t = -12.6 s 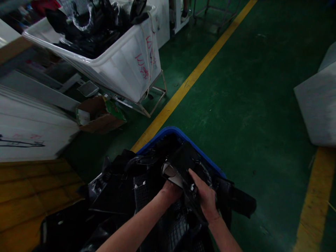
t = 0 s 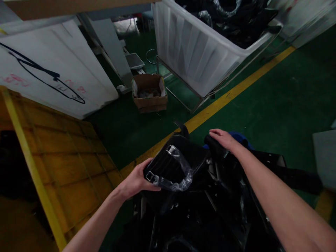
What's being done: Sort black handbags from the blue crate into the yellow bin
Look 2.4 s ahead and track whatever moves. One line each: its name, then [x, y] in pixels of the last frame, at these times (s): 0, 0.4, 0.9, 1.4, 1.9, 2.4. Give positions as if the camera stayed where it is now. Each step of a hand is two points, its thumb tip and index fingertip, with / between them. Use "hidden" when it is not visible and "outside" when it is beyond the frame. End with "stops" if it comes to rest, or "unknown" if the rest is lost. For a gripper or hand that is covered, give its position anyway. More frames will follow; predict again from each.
black crocodile-pattern handbag: [174, 168] [152, 142] [163, 146] [169, 143] [168, 145] [201, 161]
left hand: [160, 189]/[161, 163] [143, 162]/[137, 147] [158, 159]/[151, 146] [161, 162]/[155, 143] [159, 165]/[157, 143] [186, 174]/[199, 154]
right hand: [210, 134]/[209, 134] [199, 156]/[194, 151] [199, 159]/[201, 156] [193, 165]/[197, 163] [194, 175]/[192, 174] [194, 186]/[190, 182]

